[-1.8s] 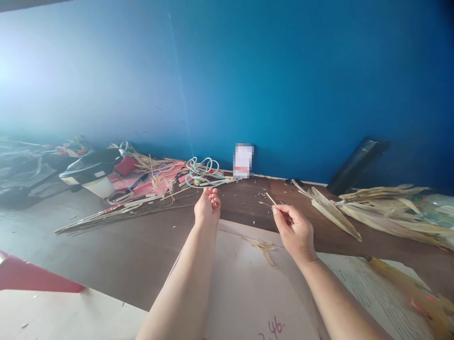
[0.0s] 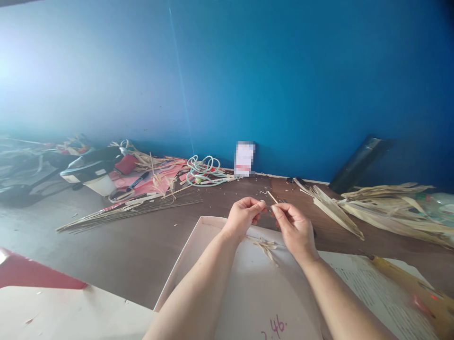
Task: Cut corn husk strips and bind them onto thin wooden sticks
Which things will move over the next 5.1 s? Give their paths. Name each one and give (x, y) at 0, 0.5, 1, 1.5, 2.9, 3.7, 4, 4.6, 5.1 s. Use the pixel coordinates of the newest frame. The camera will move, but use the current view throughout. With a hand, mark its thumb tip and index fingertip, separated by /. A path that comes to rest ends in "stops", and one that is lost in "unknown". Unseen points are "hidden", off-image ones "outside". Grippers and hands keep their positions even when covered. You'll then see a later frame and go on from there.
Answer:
left hand: (266, 202)/(262, 209) (264, 200)/(260, 208) (269, 204)/(266, 211) (269, 203)/(264, 211) (243, 210)/(243, 213) (258, 214)/(262, 219) (261, 215)/(266, 214) (271, 205)/(268, 208) (275, 214)/(271, 216)
right hand: (275, 209)/(273, 209) (278, 206)/(271, 206) (273, 209)/(271, 210) (273, 208)/(273, 215) (276, 212)/(271, 209) (287, 217)/(282, 223) (284, 201)/(283, 211) (276, 207)/(270, 204) (278, 207)/(277, 215)

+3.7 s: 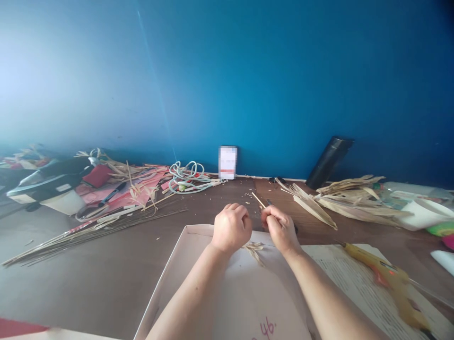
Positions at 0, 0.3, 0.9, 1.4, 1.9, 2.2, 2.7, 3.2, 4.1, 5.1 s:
pale corn husk piece: (287, 189) (287, 189) (287, 189) (287, 189) (287, 189) (287, 189) (287, 189) (287, 189) (286, 175) (250, 214)
left hand: (242, 217)/(247, 222) (245, 217)/(250, 217) (254, 207)/(251, 210) (258, 215)/(255, 218) (251, 210)/(250, 214) (246, 207)/(247, 213) (247, 209)/(247, 215) (245, 207)/(245, 214) (248, 210)/(248, 216) (253, 207)/(250, 212)
right hand: (270, 217)/(265, 223) (265, 202)/(265, 211) (258, 208)/(253, 206) (261, 209)/(260, 217) (265, 207)/(264, 210) (285, 304)/(277, 309) (251, 237)/(246, 240) (282, 170)/(281, 171) (281, 168)/(282, 168) (260, 192)/(255, 198)

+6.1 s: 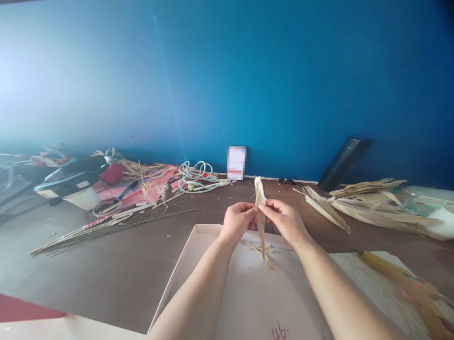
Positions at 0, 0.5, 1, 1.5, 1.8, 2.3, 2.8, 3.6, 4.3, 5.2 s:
pale corn husk piece: (260, 210) (261, 211) (259, 210) (257, 210) (259, 210) (262, 211) (242, 197) (273, 192) hidden (323, 218)
narrow corn husk strip: hidden hidden hidden hidden hidden hidden (289, 199) (278, 189) (275, 194) (254, 201)
left hand: (259, 207)/(258, 210) (259, 209)/(261, 212) (259, 207)/(258, 210) (260, 211)/(256, 214) (260, 211)/(258, 214) (262, 208)/(260, 211) (240, 192)/(239, 198) (249, 198)/(249, 194) (254, 201)/(254, 205) (238, 193)/(241, 190)
right hand: (261, 206)/(261, 208) (264, 207)/(261, 211) (264, 207)/(261, 209) (263, 208)/(260, 209) (264, 209)/(261, 209) (271, 205)/(269, 207) (285, 199)/(284, 202) (274, 200)/(270, 201) (273, 200)/(271, 203) (254, 211)/(252, 202)

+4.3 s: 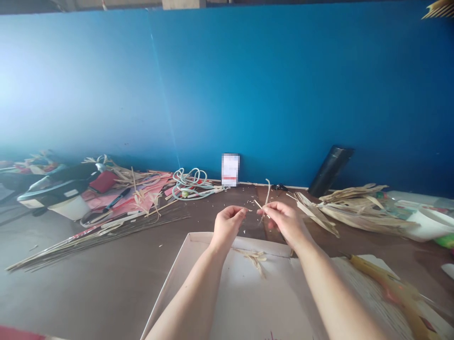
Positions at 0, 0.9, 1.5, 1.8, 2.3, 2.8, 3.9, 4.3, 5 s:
narrow corn husk strip: (267, 200) (246, 208) (254, 209) (256, 207) (260, 206) (264, 205) stops
left hand: (246, 208)/(247, 211) (231, 201)/(234, 197) (245, 208)/(247, 207) (247, 209)/(247, 209) (246, 208)/(245, 210) (244, 206)/(245, 210) (230, 223)/(231, 227) (232, 219)/(234, 220) (249, 220)/(254, 215)
right hand: (264, 206)/(263, 210) (247, 218)/(245, 209) (261, 205)/(256, 202) (262, 205)/(257, 202) (262, 205)/(257, 200) (262, 204)/(257, 201) (266, 203)/(262, 203) (265, 204)/(261, 204) (260, 208)/(256, 207)

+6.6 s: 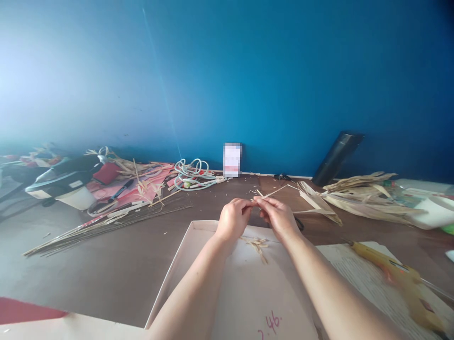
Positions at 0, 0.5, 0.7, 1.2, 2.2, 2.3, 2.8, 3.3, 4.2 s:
left hand: (249, 208)/(256, 204) (243, 203)/(246, 200) (251, 206)/(254, 206) (256, 206)/(254, 211) (254, 206)/(254, 210) (254, 207)/(253, 209) (253, 206)/(253, 208) (254, 208)/(254, 208) (258, 207)/(258, 213)

